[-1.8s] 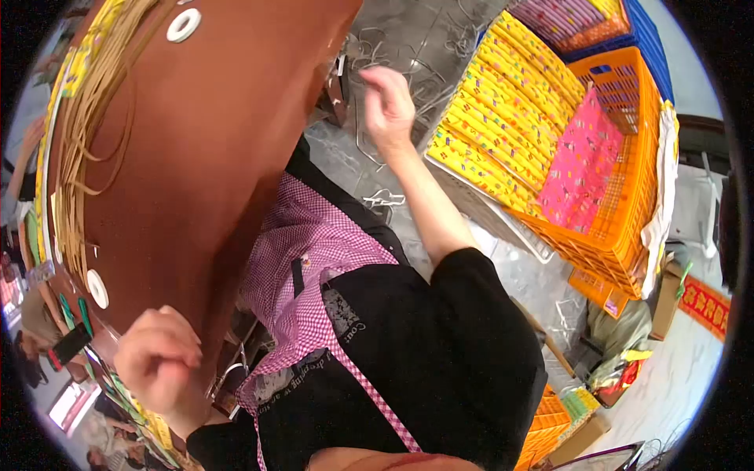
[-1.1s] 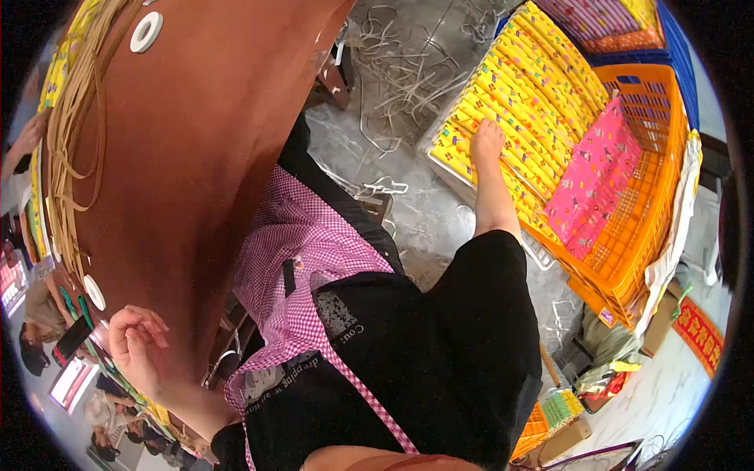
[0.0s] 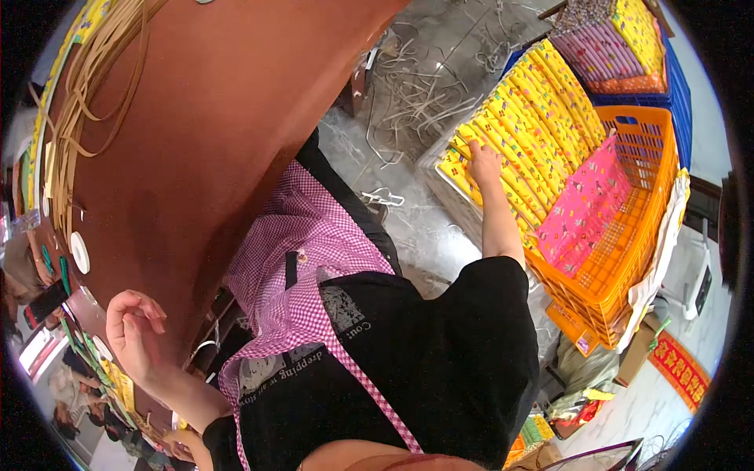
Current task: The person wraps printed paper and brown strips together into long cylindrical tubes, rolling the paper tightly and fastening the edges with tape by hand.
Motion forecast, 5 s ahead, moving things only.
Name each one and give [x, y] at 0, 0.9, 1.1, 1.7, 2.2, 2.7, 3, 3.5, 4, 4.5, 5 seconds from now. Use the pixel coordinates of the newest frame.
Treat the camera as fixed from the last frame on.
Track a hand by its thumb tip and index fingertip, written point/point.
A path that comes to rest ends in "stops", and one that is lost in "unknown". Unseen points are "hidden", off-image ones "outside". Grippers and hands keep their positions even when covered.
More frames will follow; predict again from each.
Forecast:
yellow printed paper roll: [495, 191] [476, 181] [474, 174] outside [424, 223] [278, 12] [163, 166] [174, 196] [165, 195] [150, 195] [152, 194]
left hand: [124, 314]/[134, 297] [133, 316]/[141, 304] [135, 318]/[144, 307] [138, 370]/[149, 353] [149, 368]/[159, 351] [111, 373]/[102, 331] [115, 368]/[103, 336] [135, 353]/[112, 336] [136, 342]/[121, 327] [139, 342]/[121, 323] [141, 345]/[129, 327]
right hand: [473, 160]/[470, 142] [448, 152]/[453, 139] [440, 150]/[443, 137] outside unknown

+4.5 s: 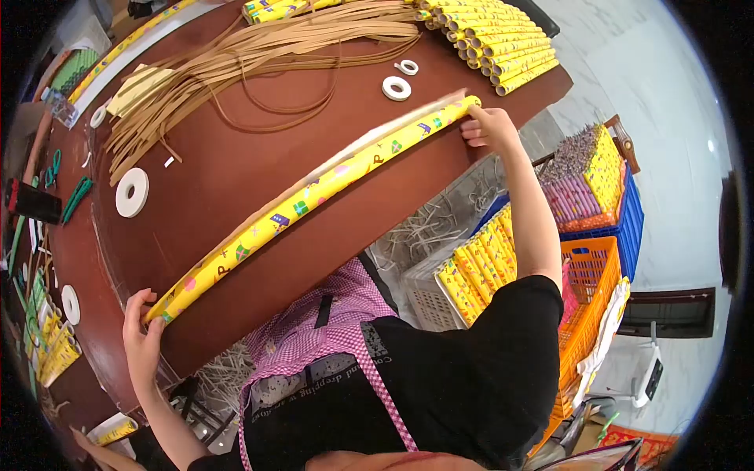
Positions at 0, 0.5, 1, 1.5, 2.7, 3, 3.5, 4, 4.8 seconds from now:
yellow printed paper roll: [309, 198] [306, 198] [333, 178] [367, 140] [345, 173] [334, 180] [316, 187] [312, 191] [319, 188]
medium white tape roll: [396, 88] [396, 88] [396, 88] [396, 88] [396, 88] [396, 88] [396, 88] [447, 116] [433, 108]
left hand: [156, 322]/[147, 291] [157, 326]/[153, 301] [286, 245]/[290, 200] [281, 185]/[300, 151] [274, 224]/[270, 196] [278, 223]/[278, 193] [282, 222]/[276, 194] [284, 219]/[276, 192] [314, 206]/[306, 181]
right hand: [472, 107]/[464, 115] [454, 125]/[437, 107] [460, 121]/[455, 106] [468, 117]/[464, 103] [441, 128]/[434, 114] [436, 128]/[430, 117] [420, 86]/[415, 70] [463, 134]/[435, 105] [434, 113]/[426, 96]

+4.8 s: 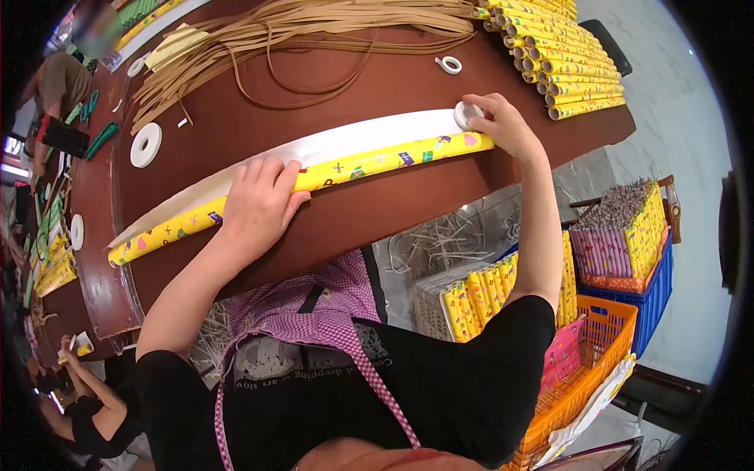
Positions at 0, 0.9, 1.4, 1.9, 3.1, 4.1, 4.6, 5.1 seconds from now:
yellow printed paper roll: [310, 178] [260, 195] [250, 208] [293, 199] [243, 214] [196, 247] [190, 247] [189, 247]
medium white tape roll: [468, 115] [484, 111] stops
small white tape roll: [451, 65] [451, 65] [451, 65] [451, 65] [272, 61] [129, 237] [137, 248] [141, 246]
left hand: [302, 197]/[296, 168] [339, 195]/[315, 173] [142, 252]/[142, 249] [151, 270]/[151, 251] [154, 267]/[152, 250] [157, 277]/[149, 261] [148, 273]/[146, 264] [142, 254]/[145, 250]
right hand: [468, 122]/[464, 101] [401, 171]/[382, 145] [400, 168]/[378, 147] [429, 170]/[416, 143] [281, 60]/[268, 47] [137, 241]/[136, 229] [143, 242]/[143, 238] [149, 246]/[146, 238]

